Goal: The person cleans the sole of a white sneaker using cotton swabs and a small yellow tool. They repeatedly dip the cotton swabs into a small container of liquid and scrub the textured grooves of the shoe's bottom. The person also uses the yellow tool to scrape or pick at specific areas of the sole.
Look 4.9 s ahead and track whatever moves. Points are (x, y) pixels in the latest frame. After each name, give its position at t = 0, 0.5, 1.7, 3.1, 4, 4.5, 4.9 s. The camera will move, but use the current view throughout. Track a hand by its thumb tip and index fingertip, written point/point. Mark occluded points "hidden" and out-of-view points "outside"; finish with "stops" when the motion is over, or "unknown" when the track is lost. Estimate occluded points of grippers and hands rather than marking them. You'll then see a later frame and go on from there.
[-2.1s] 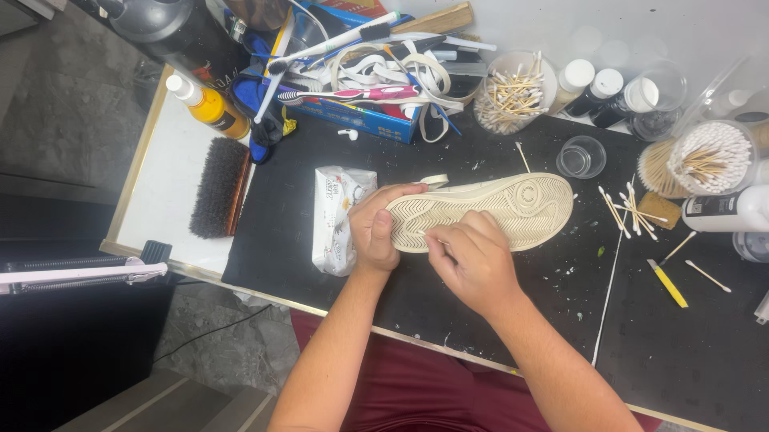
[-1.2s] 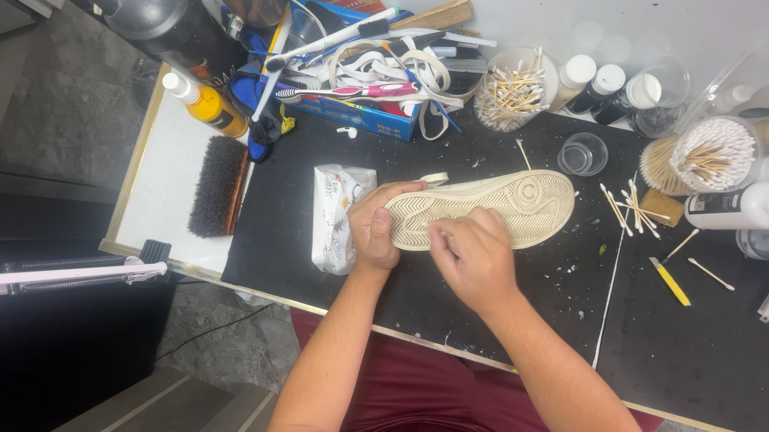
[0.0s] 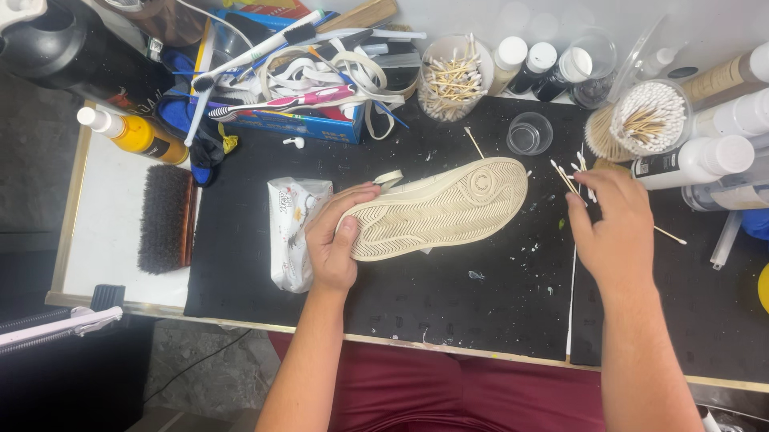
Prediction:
wooden cotton swab: hidden (588, 195) (576, 216) (566, 126) (537, 131) (406, 212) (395, 212)
left hand: (353, 218)/(371, 195) (392, 235)/(379, 192) (329, 213)/(346, 229) (318, 232)/(364, 197) (320, 224)/(367, 192) (324, 223)/(362, 189) (325, 216)/(363, 191)
right hand: (572, 195)/(580, 181) (582, 201)/(582, 192) (570, 211)/(569, 205) (551, 123)/(555, 107) (530, 135)/(528, 125) (397, 217)/(400, 210) (385, 217)/(387, 208)

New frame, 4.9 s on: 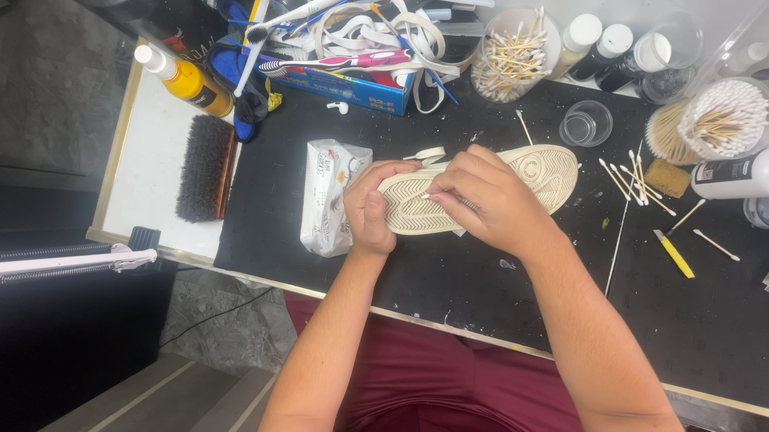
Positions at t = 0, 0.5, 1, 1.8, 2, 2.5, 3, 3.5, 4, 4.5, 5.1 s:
wooden cotton swab: (445, 197) (439, 194) (441, 196) (443, 196) (440, 195) (437, 192) (552, 145) (616, 131) (446, 193) stops
right hand: (433, 201)/(437, 191) (430, 199)/(434, 189) (431, 202)/(433, 193) (432, 200)/(434, 192) (431, 199)/(433, 190) (430, 199)/(432, 190) (540, 148)/(543, 144) (601, 126)/(608, 127) (438, 201)/(439, 192) stops

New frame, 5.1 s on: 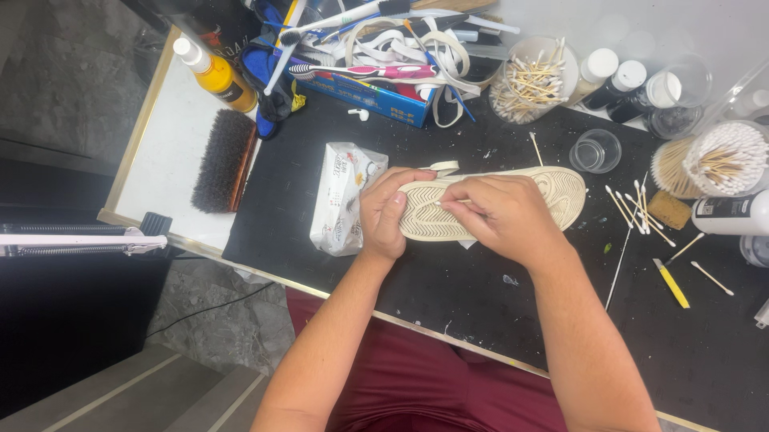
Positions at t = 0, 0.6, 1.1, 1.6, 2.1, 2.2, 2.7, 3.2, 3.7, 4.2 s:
wooden cotton swab: (455, 202) (460, 204) (457, 200) (457, 199) (460, 200) (459, 203) (460, 200) (625, 154) (617, 144) (460, 199)
right hand: (447, 208)/(451, 199) (448, 208)/(452, 201) (442, 206)/(449, 200) (444, 205)/(451, 200) (445, 207)/(450, 201) (447, 207)/(452, 201) (447, 205)/(453, 200) (610, 147)/(616, 149) (592, 142)/(601, 142) (448, 203)/(454, 198)

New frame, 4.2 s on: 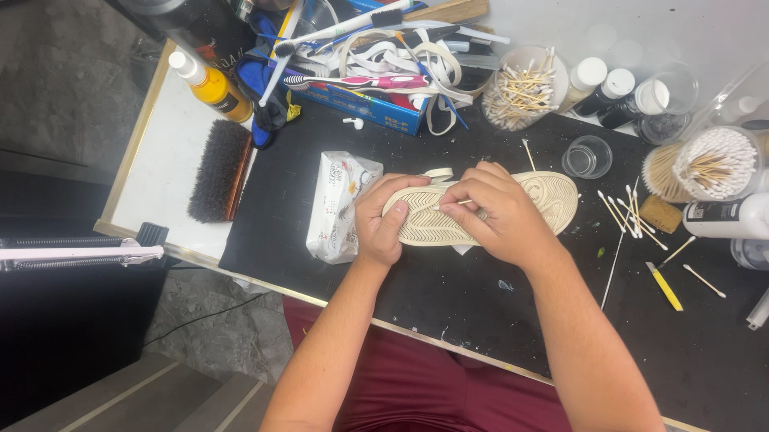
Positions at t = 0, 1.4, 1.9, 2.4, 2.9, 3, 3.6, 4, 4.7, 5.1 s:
wooden cotton swab: (457, 205) (457, 200) (458, 205) (460, 216) (458, 222) (459, 217) (624, 167) (598, 160) (445, 194) (446, 195)
right hand: (445, 209)/(451, 205) (442, 209)/(451, 201) (446, 214)/(453, 209) (448, 220)/(449, 213) (447, 223)/(446, 219) (452, 220)/(449, 216) (617, 170)/(636, 149) (592, 166)/(604, 151) (435, 202)/(440, 192) (436, 202)/(440, 194)

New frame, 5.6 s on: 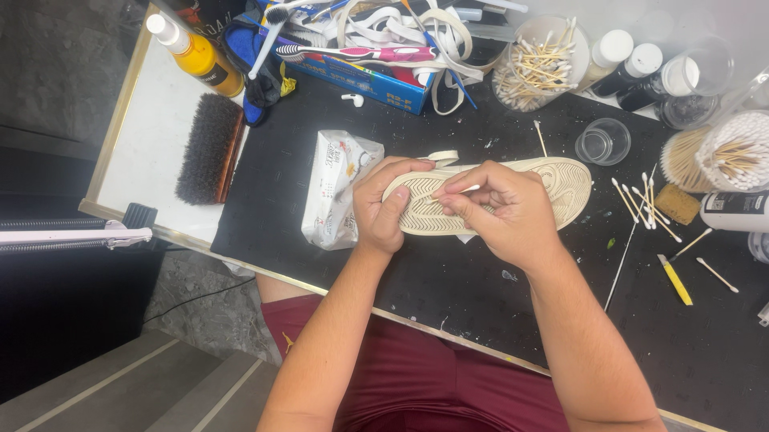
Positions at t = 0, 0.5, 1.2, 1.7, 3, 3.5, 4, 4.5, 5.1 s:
right hand: (450, 199)/(452, 193) (442, 205)/(439, 200) (452, 193)/(451, 188) (439, 197)/(440, 192) (434, 202)/(436, 195) (438, 198)/(440, 194) (444, 201)/(448, 191) (446, 197)/(452, 189) (440, 203)/(443, 196)

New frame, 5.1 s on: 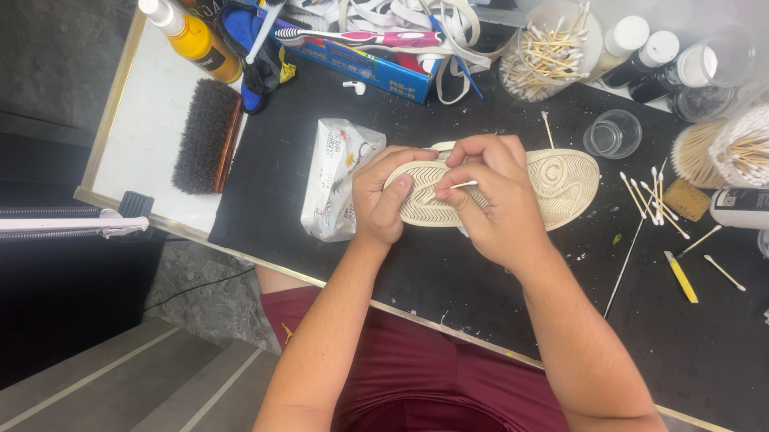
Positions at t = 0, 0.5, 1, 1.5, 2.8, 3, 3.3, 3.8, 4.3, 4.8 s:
wooden cotton swab: (455, 186) (462, 186) (461, 188) (540, 166) (458, 164) (455, 163) (440, 165) (436, 167) (450, 164) (472, 182)
right hand: (444, 193)/(447, 186) (445, 190)/(449, 184) (447, 193)/(448, 189) (518, 162)/(527, 158) (446, 178)/(455, 172) (442, 176)/(453, 173) (435, 177)/(450, 172) (438, 180)/(447, 175) (440, 180)/(450, 179) (453, 191)/(459, 186)

